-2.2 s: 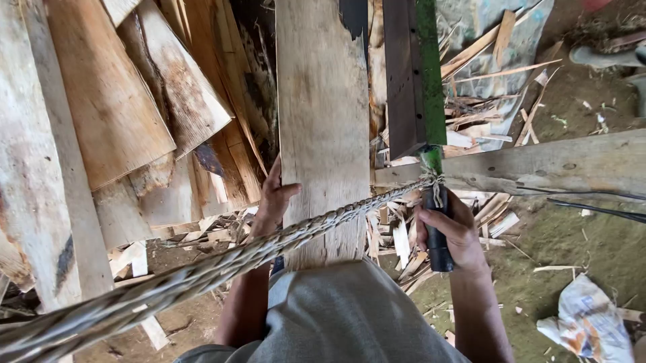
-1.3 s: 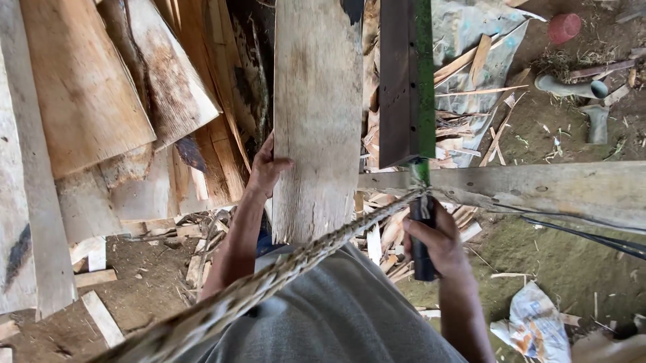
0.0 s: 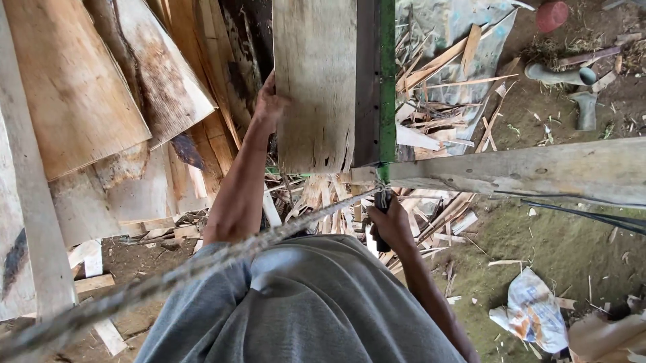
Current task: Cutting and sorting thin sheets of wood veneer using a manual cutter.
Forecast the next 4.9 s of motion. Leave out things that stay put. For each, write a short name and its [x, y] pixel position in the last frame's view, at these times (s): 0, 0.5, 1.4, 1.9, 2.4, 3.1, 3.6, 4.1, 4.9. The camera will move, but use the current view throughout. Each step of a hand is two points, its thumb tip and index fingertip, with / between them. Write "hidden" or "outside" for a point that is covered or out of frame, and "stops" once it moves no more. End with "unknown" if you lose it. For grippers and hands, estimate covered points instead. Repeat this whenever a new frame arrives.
green cutter blade lever with black handle: [376, 101] [359, 90] [394, 86] [392, 94] [403, 97] [398, 115] stops
pale rectangular veneer sheet: [314, 81] [305, 75] [301, 76] [278, 88] [252, 110] [283, 126] [277, 118] [198, 65] [171, 97]
left hand: [275, 80]/[279, 64] [281, 82]/[265, 58] [269, 111]/[266, 81] [245, 126]/[240, 94] [208, 130]/[212, 121] [255, 101]/[254, 95] [248, 101]/[239, 75] [261, 119]/[241, 106] [227, 125]/[234, 124]
right hand: [371, 208]/[380, 209] [349, 203]/[355, 207] [389, 203]/[395, 204] [388, 204]/[395, 204] [400, 198]/[431, 187] [331, 177]/[331, 160] [312, 178]/[325, 154] [316, 168]/[307, 150] [357, 151]/[354, 130]

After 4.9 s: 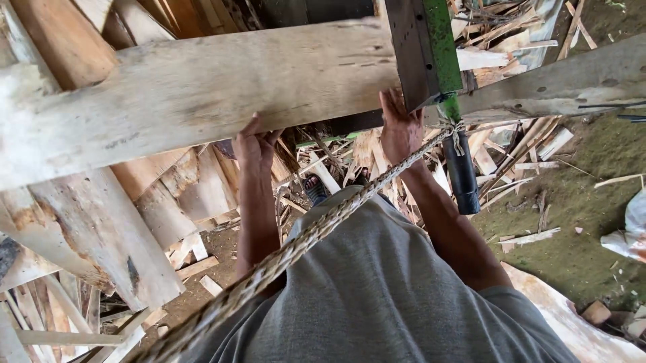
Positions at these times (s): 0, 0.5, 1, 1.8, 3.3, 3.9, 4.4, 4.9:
green cutter blade lever with black handle: [426, 55] [426, 61] [414, 75] [404, 58] [346, 101] stops
pale rectangular veneer sheet: [197, 96] [210, 96] [212, 93] [205, 94] [23, 258] hidden hidden hidden
ragged veneer sheet with dark knot: [76, 217] [76, 217] [76, 217] [76, 217] [76, 217] [76, 217] outside outside
left hand: [254, 113]/[261, 111] [285, 103]/[272, 101] [276, 102]/[269, 96] [273, 107]/[274, 102] [27, 300]/[5, 299] [159, 240]/[116, 243] [140, 249]/[141, 227] [150, 235]/[108, 233]
right hand: [390, 114]/[383, 91] [432, 160]/[443, 151] [420, 167]/[438, 144] [416, 169]/[429, 156] [174, 232]/[164, 173] [186, 216]/[170, 187] [202, 194]/[193, 168] [176, 193]/[184, 164]

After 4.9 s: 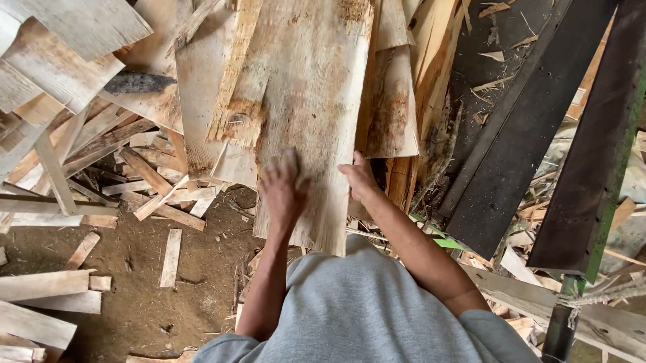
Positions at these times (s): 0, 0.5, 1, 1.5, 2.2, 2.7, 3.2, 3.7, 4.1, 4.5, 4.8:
green cutter blade lever with black handle: [596, 161] [596, 161] [596, 161] [596, 161] [596, 161] [596, 161] [596, 161] [596, 161] [596, 161] [640, 229] outside
ragged veneer sheet with dark knot: [308, 106] [361, 118] [449, 169] [509, 158] [467, 168] [451, 174] [472, 181] [503, 180] [493, 180] [508, 185] [502, 194]
left hand: [311, 177]/[287, 150] [316, 179]/[312, 173] [387, 185]/[377, 175] [437, 188]/[437, 177] [357, 205]/[364, 190] [351, 212]/[356, 212] [407, 236]/[403, 221] [386, 224]/[384, 213] [390, 229]/[386, 204] [399, 215]/[398, 192] [398, 227]/[400, 200]
right hand: [339, 165]/[352, 152] [406, 163]/[409, 146] [468, 202]/[464, 185] [408, 188]/[414, 163] [441, 213]/[434, 212] [463, 237]/[472, 233] [444, 238]/[425, 238] [460, 239]/[478, 237] [500, 266]/[490, 260] [559, 318]/[558, 310] [564, 323]/[565, 314]

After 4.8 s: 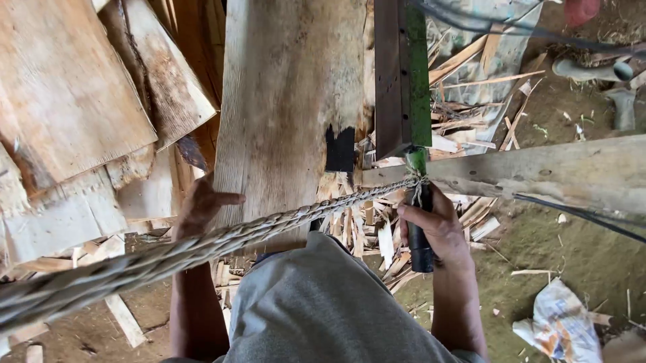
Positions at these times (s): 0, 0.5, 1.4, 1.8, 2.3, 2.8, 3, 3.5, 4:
green cutter blade lever with black handle: [404, 91] [393, 99] [370, 90] [362, 93] [379, 69] [357, 130] stops
ragged veneer sheet with dark knot: [288, 116] [276, 119] [277, 101] [278, 101] [276, 95] [278, 95] [296, 96] [297, 94] [302, 119]
left hand: [243, 199]/[236, 169] [239, 184]/[232, 149] [244, 155]/[237, 134] [250, 155]/[239, 133] [211, 179]/[227, 177] [212, 182]/[208, 162] [258, 192]/[248, 166] [267, 165]/[268, 142] [280, 169]/[283, 167]
right hand: [402, 210]/[405, 199] [395, 210]/[402, 197] [372, 204]/[395, 180] [354, 211]/[367, 198] [406, 196]/[393, 194] [307, 169]/[313, 157] [310, 158]/[321, 162] [244, 172]/[261, 149] [353, 189]/[361, 180]

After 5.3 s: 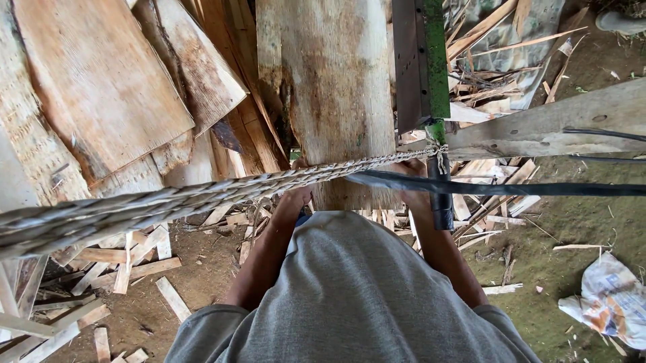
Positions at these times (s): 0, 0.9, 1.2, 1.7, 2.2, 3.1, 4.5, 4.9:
green cutter blade lever with black handle: [422, 71] [404, 68] [396, 51] [410, 33] [403, 53] [418, 61] [425, 66] [425, 66]
ragged veneer sheet with dark knot: [335, 96] [343, 85] [353, 67] [365, 58] [354, 59] [334, 73] [308, 75] [318, 71]
left hand: [311, 160]/[319, 158] [328, 135]/[327, 128] [328, 107]/[331, 90] [341, 90]/[343, 71] [335, 94]/[336, 85] [310, 107]/[314, 107] [290, 124]/[290, 111] [305, 132]/[301, 127]
right hand: [404, 167]/[407, 170] [432, 157]/[424, 162] [414, 166]/[419, 156] [422, 166]/[433, 149] [408, 172]/[423, 153] [424, 174]/[445, 145] [354, 101]/[345, 99] [365, 135]/[384, 121]

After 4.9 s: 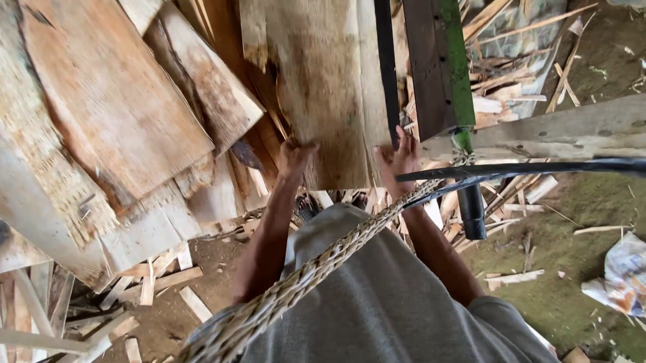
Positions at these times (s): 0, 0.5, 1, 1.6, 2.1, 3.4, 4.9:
green cutter blade lever with black handle: [440, 76] [434, 69] [424, 75] [429, 83] [436, 81] [431, 76] [434, 82]
ragged veneer sheet with dark knot: [325, 86] [338, 79] [347, 75] [356, 70] [360, 70] [370, 63] [372, 73]
left hand: [315, 148]/[311, 143] [325, 149]/[326, 136] [340, 136]/[338, 140] [348, 111]/[349, 104] [339, 97]/[340, 90] [356, 95]/[354, 77] [355, 103]/[355, 100]
right hand: [379, 149]/[397, 133] [455, 190]/[448, 184] [432, 199]/[441, 178] [438, 196]/[447, 182] [447, 195]/[457, 174] [441, 202]/[453, 175] [446, 203]/[456, 176]

